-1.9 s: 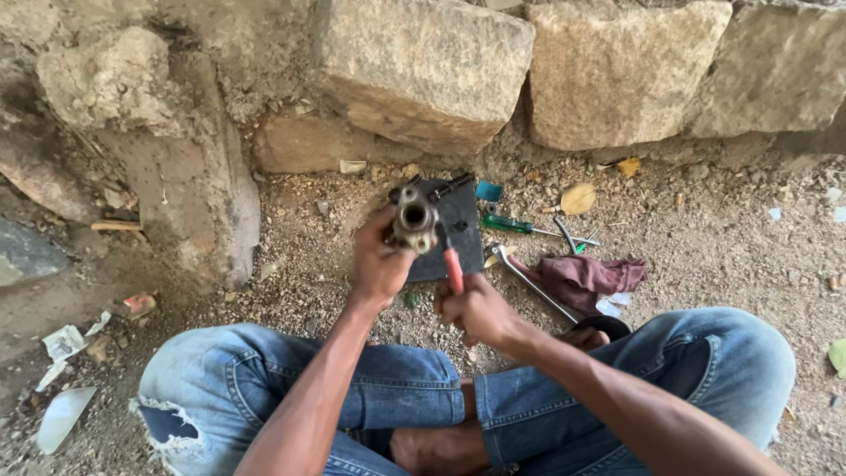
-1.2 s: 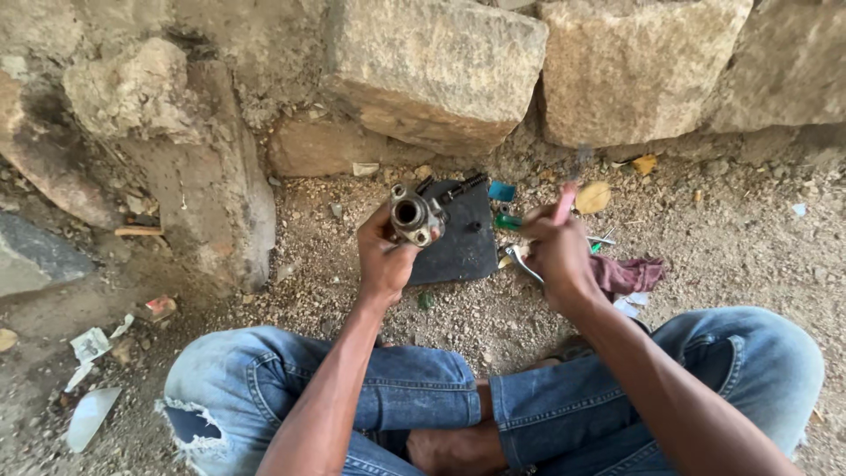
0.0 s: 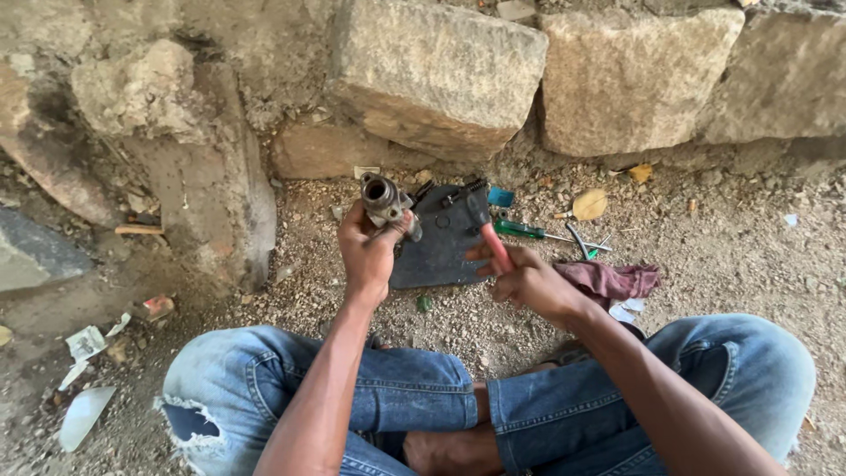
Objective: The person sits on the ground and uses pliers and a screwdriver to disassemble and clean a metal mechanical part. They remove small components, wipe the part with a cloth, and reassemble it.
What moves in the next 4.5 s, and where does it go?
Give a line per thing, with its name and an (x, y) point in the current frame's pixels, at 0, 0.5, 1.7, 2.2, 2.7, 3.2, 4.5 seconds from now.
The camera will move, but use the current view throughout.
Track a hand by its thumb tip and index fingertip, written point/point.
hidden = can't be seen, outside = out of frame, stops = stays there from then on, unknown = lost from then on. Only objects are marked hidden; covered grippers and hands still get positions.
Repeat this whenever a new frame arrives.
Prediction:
metal cylinder housing with flange: (389, 205) (413, 205) (419, 213) (416, 213) (411, 218) (363, 239) (371, 221)
red-handled pliers: (490, 238) (464, 267) (464, 264) (463, 264) (462, 266) (440, 281) (467, 273)
left hand: (407, 216)/(394, 199) (429, 227)/(419, 212) (436, 232)/(427, 212) (431, 231)/(422, 207) (432, 223)/(419, 204) (381, 219)/(365, 220) (394, 202)/(382, 215)
right hand: (501, 293)/(473, 250) (486, 316)/(453, 293) (483, 321)/(476, 305) (476, 319)/(485, 309) (470, 321)/(481, 310) (456, 340)/(454, 331) (476, 318)/(457, 299)

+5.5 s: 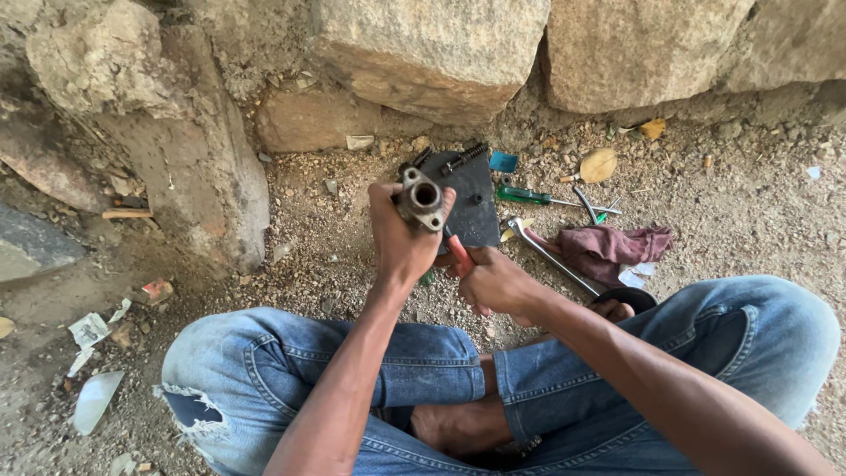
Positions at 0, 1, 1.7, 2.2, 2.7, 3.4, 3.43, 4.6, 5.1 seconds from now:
metal cylinder housing with flange: (422, 201) (428, 225) (374, 202) (421, 222) (374, 202) (387, 200) (388, 199) (394, 193) (370, 194)
red-handled pliers: (457, 251) (458, 261) (451, 250) (460, 248) (470, 232) (472, 275) (473, 275) (473, 233) (482, 247)
left hand: (450, 193)/(407, 192) (465, 209)/(409, 197) (382, 164)/(382, 170) (457, 207)/(408, 193) (399, 181)/(385, 177) (417, 190)/(404, 176) (417, 190)/(405, 177) (433, 181)/(412, 190) (405, 182)/(392, 174)
right hand: (462, 284)/(450, 278) (466, 296)/(449, 240) (479, 288)/(468, 253) (471, 293)/(461, 229) (483, 266)/(472, 227) (511, 301)/(459, 287) (511, 301)/(459, 287) (497, 258)/(474, 223) (518, 296)/(471, 272)

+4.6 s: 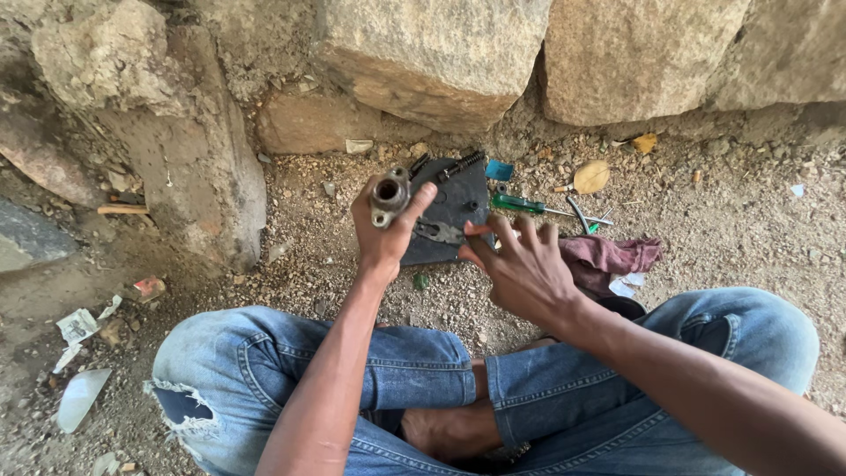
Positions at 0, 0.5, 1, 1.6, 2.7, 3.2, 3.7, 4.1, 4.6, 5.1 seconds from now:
metal cylinder housing with flange: (391, 197) (367, 197) (381, 203) (391, 195) (388, 202) (373, 199) (378, 205) (398, 198) (381, 203) (398, 201)
red-handled pliers: (468, 239) (476, 253) (462, 275) (463, 245) (465, 266) (472, 256) (460, 276) (465, 242) (460, 273) (462, 250)
left hand: (430, 186)/(409, 195) (403, 187)/(390, 179) (415, 202)/(405, 188) (422, 191)/(408, 186) (424, 198)/(415, 193) (406, 189)/(396, 185) (413, 202)/(401, 187) (428, 193)/(415, 198) (416, 198)/(406, 191) (430, 196)/(413, 205)
right hand: (490, 265)/(469, 230) (510, 303)/(464, 277) (507, 297)/(455, 288) (493, 280)/(467, 246) (492, 302)/(465, 294) (504, 300)/(474, 269) (504, 307)/(455, 283) (507, 285)/(469, 247) (505, 312)/(456, 284) (507, 291)/(469, 250)

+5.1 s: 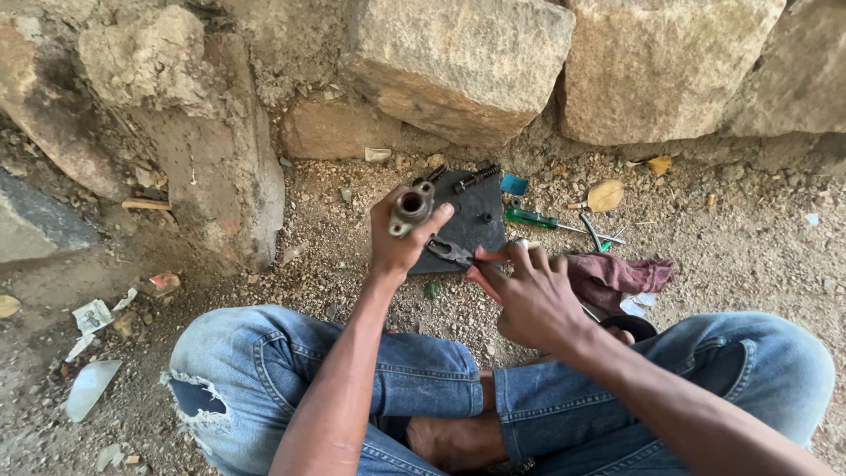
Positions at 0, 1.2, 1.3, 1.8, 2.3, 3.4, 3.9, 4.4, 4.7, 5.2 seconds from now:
metal cylinder housing with flange: (412, 210) (403, 208) (393, 207) (396, 212) (396, 205) (402, 207) (425, 217) stops
red-handled pliers: (473, 262) (474, 250) (478, 252) (472, 280) (474, 244) (523, 222) stops
left hand: (444, 207)/(427, 215) (433, 204)/(420, 209) (423, 200)/(412, 201) (431, 209)/(421, 201) (426, 199)/(415, 198) (427, 194)/(416, 198) (453, 208)/(445, 211) (448, 207)/(442, 212) (443, 205)/(439, 204) (444, 205)/(443, 211)
right hand: (517, 304)/(480, 262) (518, 292)/(476, 249) (519, 291)/(471, 251) (503, 325)/(460, 297) (520, 282)/(477, 240) (500, 240)/(502, 224) (464, 260)/(461, 243) (461, 261)/(461, 245) (465, 262)/(460, 245) (469, 262)/(463, 255)

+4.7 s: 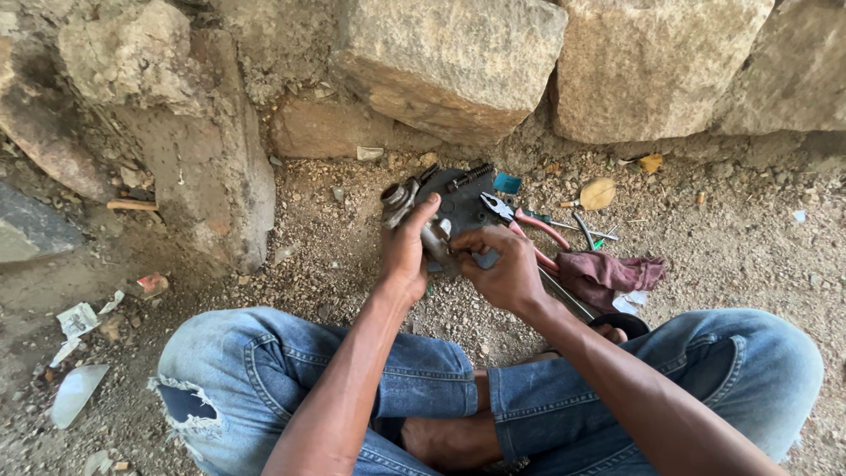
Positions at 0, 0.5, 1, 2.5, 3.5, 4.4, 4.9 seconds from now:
metal cylinder housing with flange: (418, 219) (418, 221) (421, 221) (406, 220) (443, 236) (485, 200) (504, 176)
small screw: (449, 245) (451, 247) (488, 219) hidden hidden hidden hidden
left hand: (436, 204)/(432, 203) (437, 204)/(436, 210) (423, 198)/(423, 201) (401, 193)/(407, 198) (462, 257)/(453, 234) (464, 233)/(454, 193) (461, 214)/(465, 185)
right hand: (459, 261)/(453, 244) (462, 261)/(456, 254) (498, 229)/(495, 213) (506, 222)/(502, 209) (603, 192)/(626, 188) (510, 188)/(524, 164) (478, 197)/(549, 127)

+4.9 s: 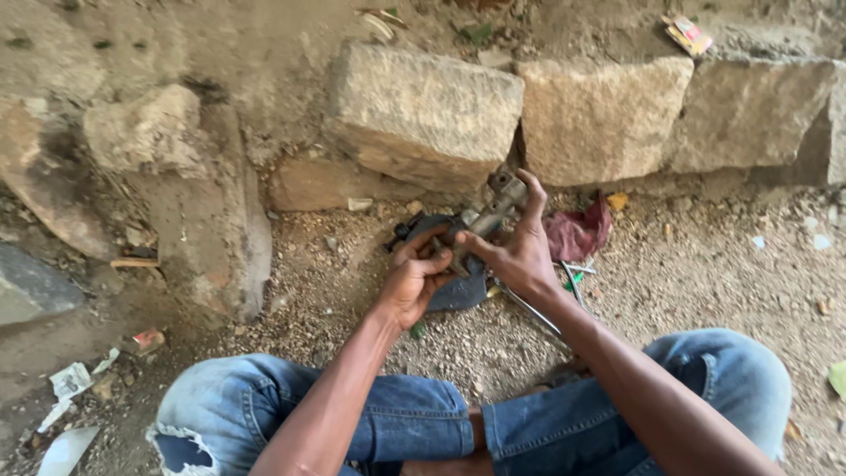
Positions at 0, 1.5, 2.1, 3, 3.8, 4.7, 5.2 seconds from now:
metal cylinder housing with flange: (484, 218) (488, 135) (507, 131) (522, 121) (495, 140) (521, 137) (538, 205)
left hand: (447, 255)/(450, 228) (389, 211)/(394, 215) (388, 210)/(392, 217) (401, 204)/(418, 214) (402, 211)/(412, 221) (404, 208)/(415, 220) (408, 212)/(417, 215)
right hand: (461, 238)/(520, 173) (472, 161)/(509, 118) (479, 145)/(505, 107) (494, 140)/(552, 109) (485, 154)/(516, 109) (495, 147)/(537, 100) (551, 199)/(538, 187)

